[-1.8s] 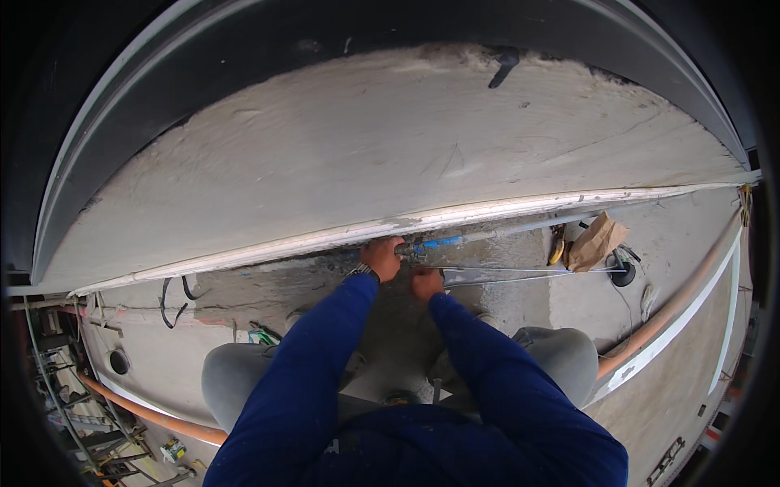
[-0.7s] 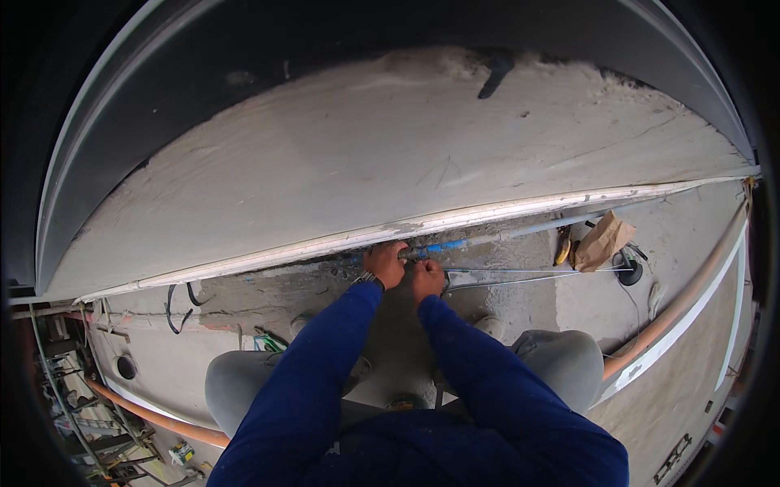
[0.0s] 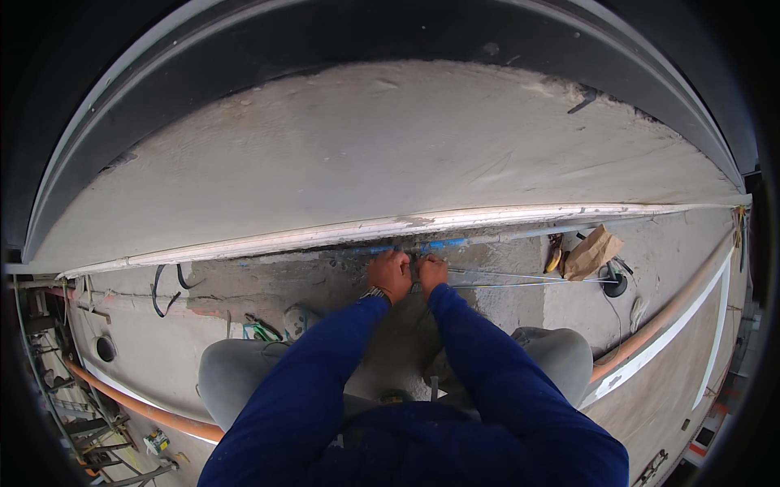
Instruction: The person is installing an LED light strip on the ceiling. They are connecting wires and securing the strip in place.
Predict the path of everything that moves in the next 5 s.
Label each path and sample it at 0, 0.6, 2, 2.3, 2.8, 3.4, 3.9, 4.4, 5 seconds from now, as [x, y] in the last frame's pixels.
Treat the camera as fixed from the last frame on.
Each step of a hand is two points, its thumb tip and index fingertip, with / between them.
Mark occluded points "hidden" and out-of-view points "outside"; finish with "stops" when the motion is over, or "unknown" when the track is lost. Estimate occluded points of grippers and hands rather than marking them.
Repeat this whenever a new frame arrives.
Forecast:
left hand: [406, 264]/[404, 255] [408, 263]/[409, 263] [397, 259]/[397, 259] [398, 242]/[403, 253] [401, 274]/[409, 280] [393, 259]/[389, 254] [403, 250]/[395, 238] [401, 248]/[399, 245] [402, 268]/[398, 268]
right hand: [420, 263]/[417, 266] [416, 261]/[415, 262] [417, 258]/[415, 261] [418, 261]/[417, 263] [420, 263]/[421, 262] [409, 257]/[410, 248] [403, 267]/[401, 264] [429, 266]/[439, 256] [428, 261]/[433, 251]

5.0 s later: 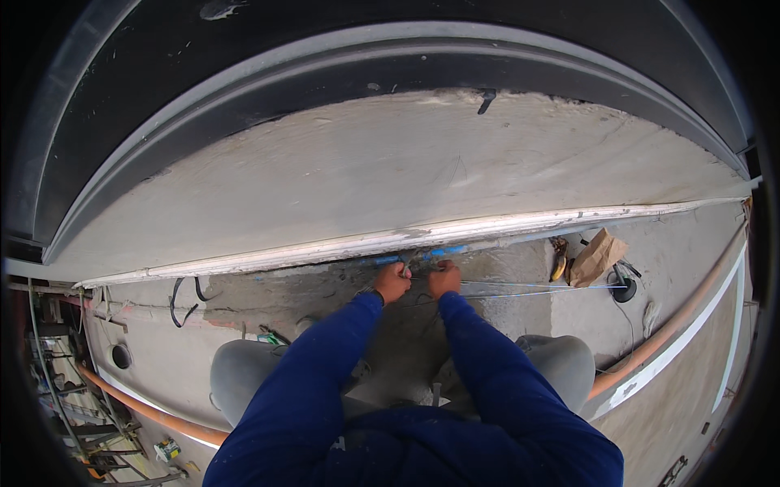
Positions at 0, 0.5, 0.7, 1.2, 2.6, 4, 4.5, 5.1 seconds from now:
long dark rubber strip: [419, 275] [403, 273] [407, 270] [411, 274] [420, 274] [406, 269] [362, 294] [414, 272]
left hand: [408, 281]/[404, 281] [399, 294]/[394, 293] [400, 259]/[389, 265] [396, 263]/[389, 271] [403, 276]/[399, 252] [387, 287]/[386, 283] [264, 325]/[268, 308] [402, 277]/[403, 248]
right hand: [433, 273]/[439, 264] [409, 267]/[414, 259] [413, 268]/[416, 261] [414, 283]/[416, 281] [442, 270]/[443, 270] [430, 266]/[431, 262] [404, 270]/[404, 267] [428, 273]/[436, 267]

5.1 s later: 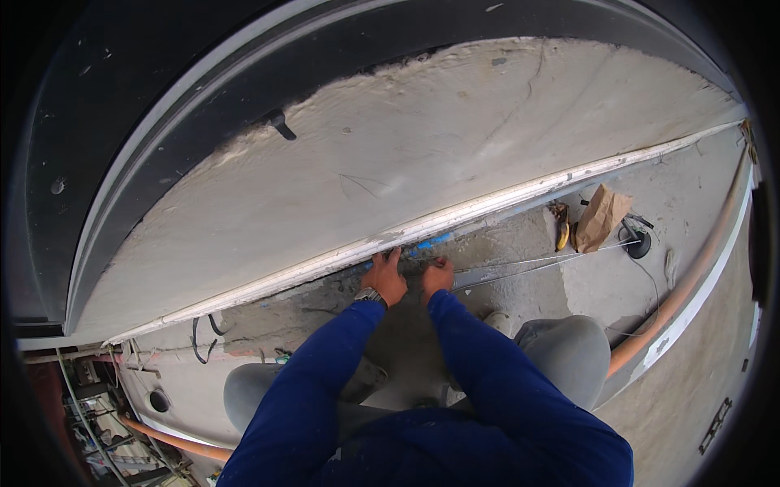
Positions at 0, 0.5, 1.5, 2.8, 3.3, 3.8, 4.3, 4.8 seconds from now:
long dark rubber strip: [416, 268] [413, 264] [410, 278] [409, 276] [409, 269] [412, 268] [402, 275] [411, 266]
left hand: [402, 276]/[399, 246] [397, 266]/[398, 250] [381, 364]/[368, 361] [397, 268]/[397, 254] [398, 262]/[397, 258] [400, 271]/[400, 266] [388, 287]/[384, 273] [394, 258]/[388, 255]
right hand: [431, 265]/[440, 257] [425, 268]/[435, 254] [420, 257]/[427, 251] [409, 266]/[409, 267] [408, 269]/[413, 263] [412, 266]/[415, 259] [410, 263]/[413, 259] [426, 263]/[427, 261]

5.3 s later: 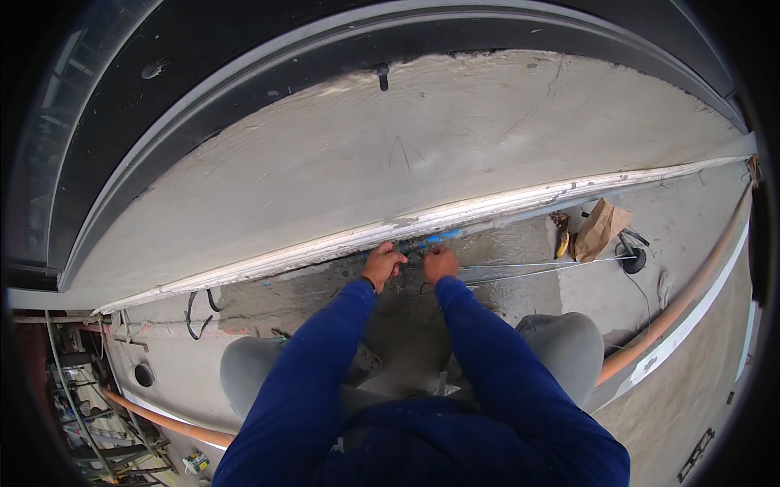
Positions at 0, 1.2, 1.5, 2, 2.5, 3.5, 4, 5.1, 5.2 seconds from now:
long dark rubber strip: [413, 262] [349, 277] [350, 274] [373, 265] [350, 278] [373, 273] [413, 276] [422, 272] [420, 272]
left hand: [399, 255]/[398, 245] [247, 333]/[247, 313] [306, 348]/[317, 322] [369, 315]/[378, 293] [352, 358]/[363, 328] [349, 353]/[363, 324] [411, 262]/[400, 263] [410, 280]/[410, 261] [409, 274]/[408, 254]
right hand: [430, 253]/[431, 253] [416, 251]/[422, 237] [415, 249]/[421, 240] [417, 244]/[418, 240] [414, 246]/[412, 243] [413, 279]/[411, 273] [394, 305]/[390, 299] [429, 258]/[427, 258] [428, 257]/[426, 257]

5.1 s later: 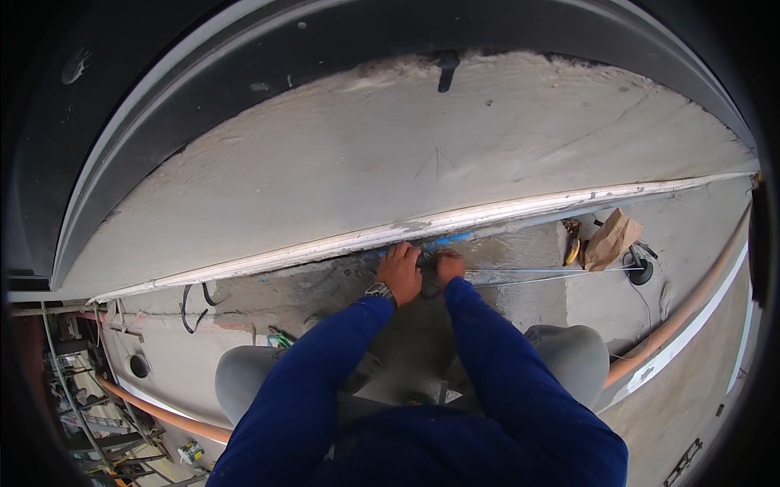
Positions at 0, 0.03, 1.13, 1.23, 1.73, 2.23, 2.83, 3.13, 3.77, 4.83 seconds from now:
long dark rubber strip: [428, 270] [425, 270] [427, 255] [426, 255] [349, 261] [297, 248] [387, 298] [394, 298] [417, 266] [379, 259]
left hand: [416, 279]/[417, 259] [415, 274]/[415, 252] [423, 246]/[416, 240] [421, 252]/[416, 246] [316, 305]/[315, 299] [251, 288]/[248, 295] [225, 362]/[226, 357] [280, 291]/[285, 271] [415, 260]/[410, 239] [364, 274]/[369, 272]
right hand: [435, 255]/[433, 255] [434, 253]/[432, 253] [432, 249]/[429, 244] [436, 250]/[435, 245] [432, 248]/[433, 245] [413, 245]/[410, 244] [407, 255]/[412, 257] [432, 255]/[434, 253] [424, 261]/[425, 261] [431, 247]/[432, 246]

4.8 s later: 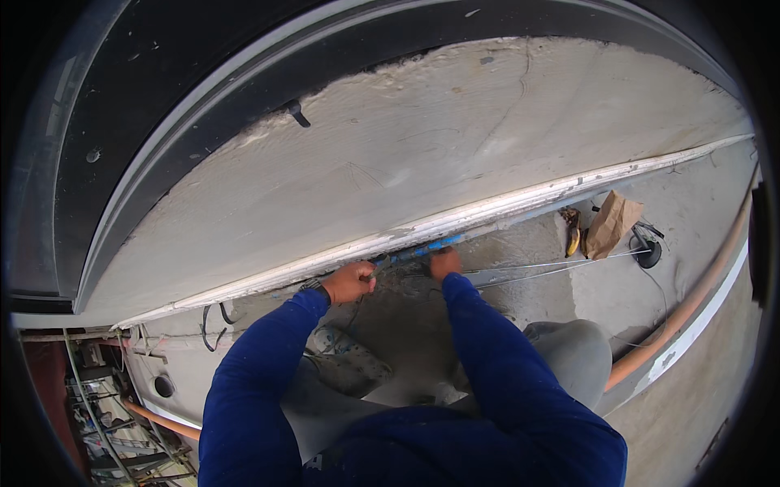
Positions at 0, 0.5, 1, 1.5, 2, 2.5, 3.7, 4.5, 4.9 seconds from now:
long dark rubber strip: [384, 270] [284, 327] [375, 298] [410, 273] [416, 259] [420, 267] [423, 275] [447, 290] [438, 292]
left hand: [368, 285]/[373, 283] [238, 348]/[242, 349] [259, 335]/[260, 329] [403, 273]/[401, 263] [414, 253]/[410, 249] [412, 264]/[411, 261] [408, 274]/[410, 265] [413, 268]/[413, 259] [415, 267]/[406, 251]
right hand: [435, 254]/[437, 254] [429, 254]/[431, 254] [423, 262]/[420, 263] [418, 265]/[417, 265] [418, 266]/[417, 260] [419, 267]/[419, 261] [427, 289]/[436, 289] [460, 262]/[464, 262] [437, 274]/[443, 275]

